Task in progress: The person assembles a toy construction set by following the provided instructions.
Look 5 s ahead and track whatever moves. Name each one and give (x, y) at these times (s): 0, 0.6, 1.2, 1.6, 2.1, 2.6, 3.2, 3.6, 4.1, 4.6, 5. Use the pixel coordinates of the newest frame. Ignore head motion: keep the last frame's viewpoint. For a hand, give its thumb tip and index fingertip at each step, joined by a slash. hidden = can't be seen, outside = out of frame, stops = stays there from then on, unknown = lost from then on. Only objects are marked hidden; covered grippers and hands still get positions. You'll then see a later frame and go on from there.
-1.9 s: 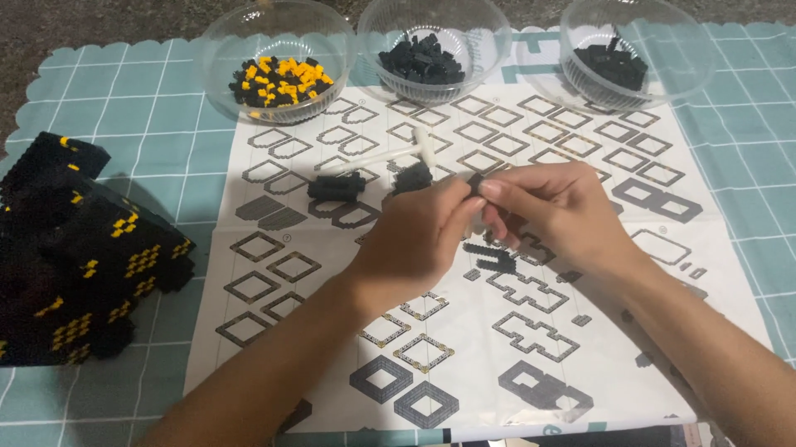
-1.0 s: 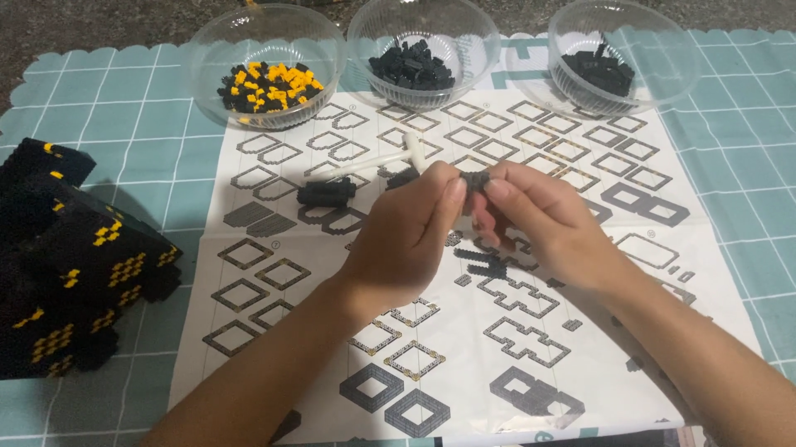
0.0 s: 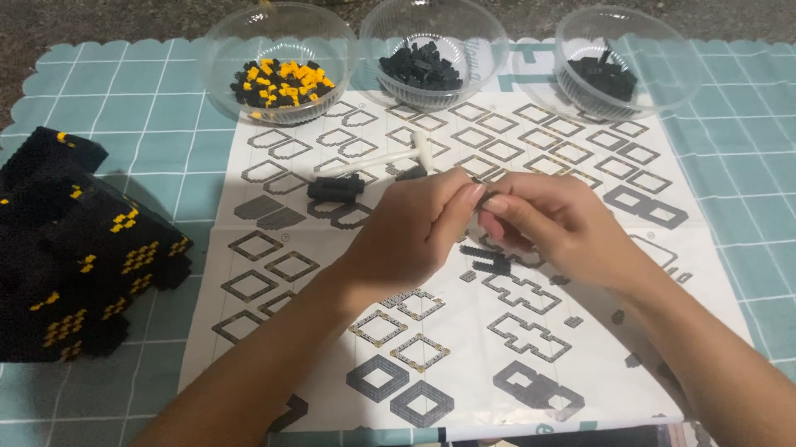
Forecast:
small black brick piece: (484, 196) (486, 195) (482, 191) (480, 174) (486, 198) (463, 186) stops
U-shaped black brick assembly: (486, 260) (486, 260) (486, 260) (486, 260) (486, 260) (486, 260) (501, 226) (502, 210) stops
left hand: (470, 182)/(457, 227) (471, 182)/(464, 215) (475, 178)/(469, 207) (460, 161)/(459, 185) (494, 206)/(501, 175) (478, 190)/(469, 190) (474, 199)/(481, 164) (469, 186)/(475, 173) (452, 199)/(473, 185) (463, 195)/(472, 181) (466, 196)/(474, 183)
right hand: (491, 207)/(478, 237) (496, 202)/(475, 226) (499, 201)/(468, 218) (502, 185)/(476, 200) (496, 204)/(489, 215) (501, 278)/(498, 262) (508, 237)/(494, 227) (518, 230)/(495, 212) (521, 222)/(501, 196) (526, 222)/(505, 190) (525, 221)/(505, 190)

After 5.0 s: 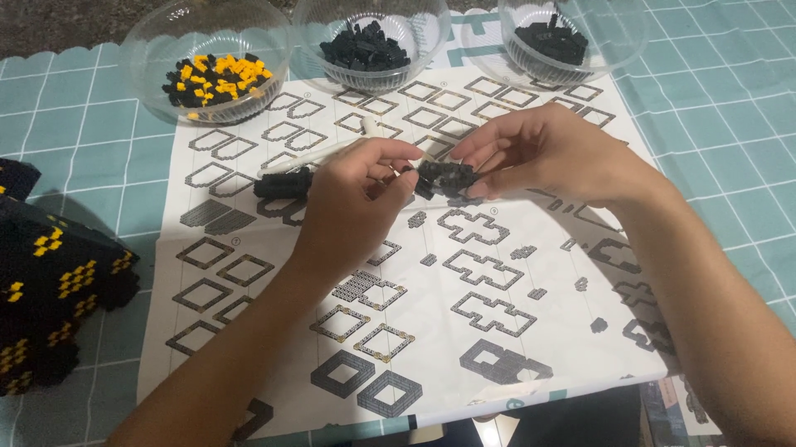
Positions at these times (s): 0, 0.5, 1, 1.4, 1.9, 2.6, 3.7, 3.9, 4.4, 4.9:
U-shaped black brick assembly: (449, 179) (448, 185) (449, 205) (459, 175) (459, 197) (461, 203) stops
left hand: (410, 174)/(418, 159) (418, 165)/(424, 171) (446, 193)/(431, 218) (423, 152)/(401, 198) (368, 118)/(388, 128) (410, 147)/(406, 141) (409, 162)/(414, 148) (411, 164)/(416, 154) stops
right hand: (475, 193)/(453, 164) (472, 197)/(446, 161) (466, 202)/(441, 167) (486, 168)/(470, 151) (428, 174)/(436, 152) (433, 179)/(416, 130) (428, 179)/(440, 145) (429, 181)/(432, 141) stops

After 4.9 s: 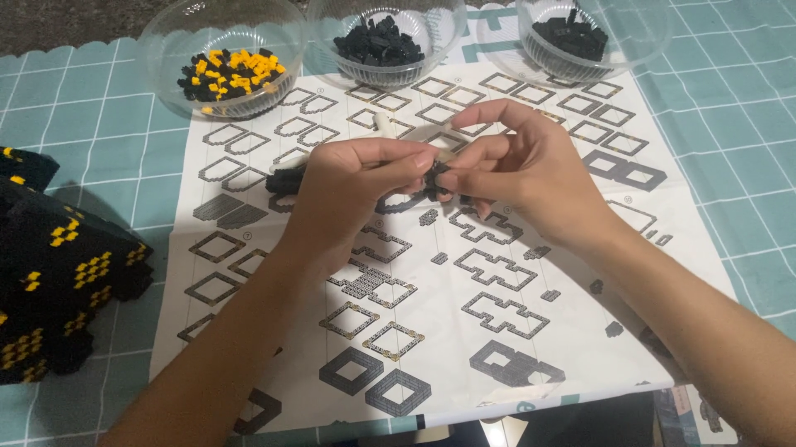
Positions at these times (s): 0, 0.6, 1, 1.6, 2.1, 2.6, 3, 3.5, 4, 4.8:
left hand: (427, 159)/(434, 155) (431, 158)/(435, 157) (434, 165)/(439, 156) (440, 165)/(449, 148) (428, 179)/(441, 166) (447, 160)/(447, 143) (437, 149)/(447, 129) (448, 155)/(441, 198) (454, 164)/(443, 197) (466, 197)/(458, 157)
right hand: (446, 181)/(449, 132) (446, 181)/(450, 132) (447, 184)/(451, 125) (452, 179)/(453, 118) (458, 149)/(454, 136) (452, 171)/(440, 172) (460, 161)/(462, 191) (472, 152)/(485, 194) (473, 156)/(487, 204) (464, 172)/(489, 209)

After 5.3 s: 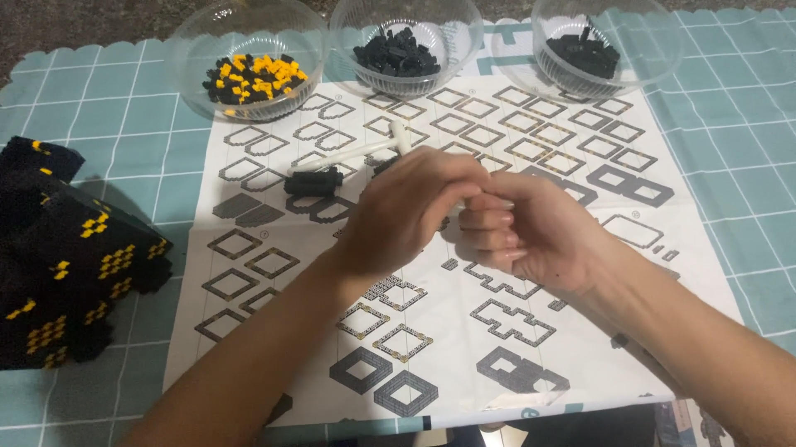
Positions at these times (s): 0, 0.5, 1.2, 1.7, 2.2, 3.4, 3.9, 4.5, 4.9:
small black brick piece: hidden (473, 165) (458, 201) (455, 210) (462, 201) (440, 168) hidden hidden hidden
U-shaped black brick assembly: hidden hidden hidden hidden hidden (490, 193) (470, 167) (464, 171) (462, 175)
left hand: (476, 194)/(480, 178) (457, 169)/(474, 156) (440, 196)/(466, 202) (443, 211)/(454, 224) (450, 200)/(458, 210) (450, 172)/(456, 158) (440, 169)/(445, 130) (448, 178)/(431, 154) (446, 174)/(425, 151)
right hand: (463, 191)/(508, 205) (488, 152)/(481, 199) (462, 187)/(466, 230) (460, 200)/(469, 239) (471, 192)/(482, 229) (498, 206)/(497, 176) (487, 172)/(465, 165) (481, 179)/(459, 165) (482, 184)/(459, 169)

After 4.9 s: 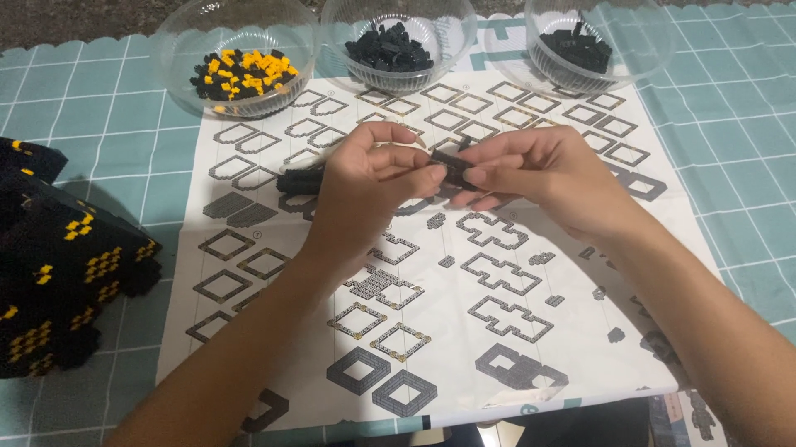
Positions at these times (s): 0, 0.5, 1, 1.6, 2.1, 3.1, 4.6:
left hand: (438, 169)/(416, 146) (433, 166)/(415, 144) (439, 168)/(418, 150) (447, 172)/(428, 139) (451, 172)/(431, 142) (448, 174)/(419, 162) (455, 173)/(409, 175)
right hand: (474, 179)/(451, 164) (475, 178)/(452, 160) (481, 177)/(456, 168) (478, 187)/(455, 163) (481, 169)/(450, 161) (482, 190)/(458, 169) (476, 196)/(464, 167)

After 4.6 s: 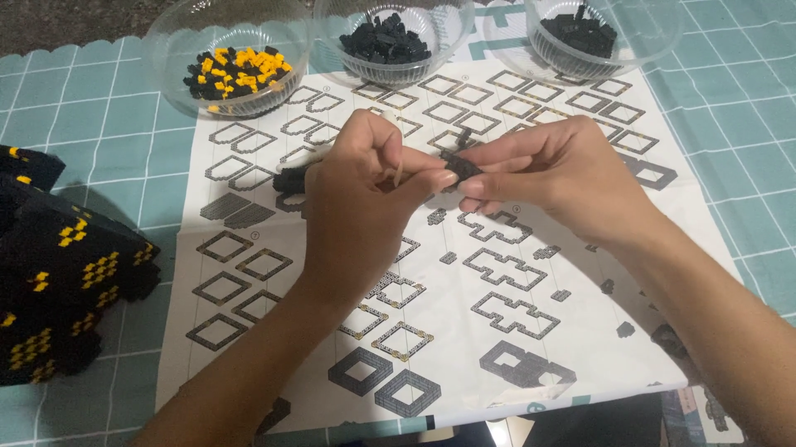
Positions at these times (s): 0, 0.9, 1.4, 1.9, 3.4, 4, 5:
U-shaped black brick assembly: (460, 168) (460, 165) (461, 153) (459, 158) (449, 164) (455, 165) (463, 139)
left hand: (444, 170)/(397, 174) (445, 167)/(404, 174) (446, 158)/(400, 164) (444, 164)/(402, 163) (445, 167)/(413, 158) (451, 180)/(417, 165) (457, 157)/(430, 126)
right hand: (468, 192)/(456, 163) (467, 187)/(451, 162) (472, 177)/(464, 155) (471, 181)/(461, 157) (467, 182)/(458, 145) (470, 166)/(461, 131) (474, 177)/(474, 129)

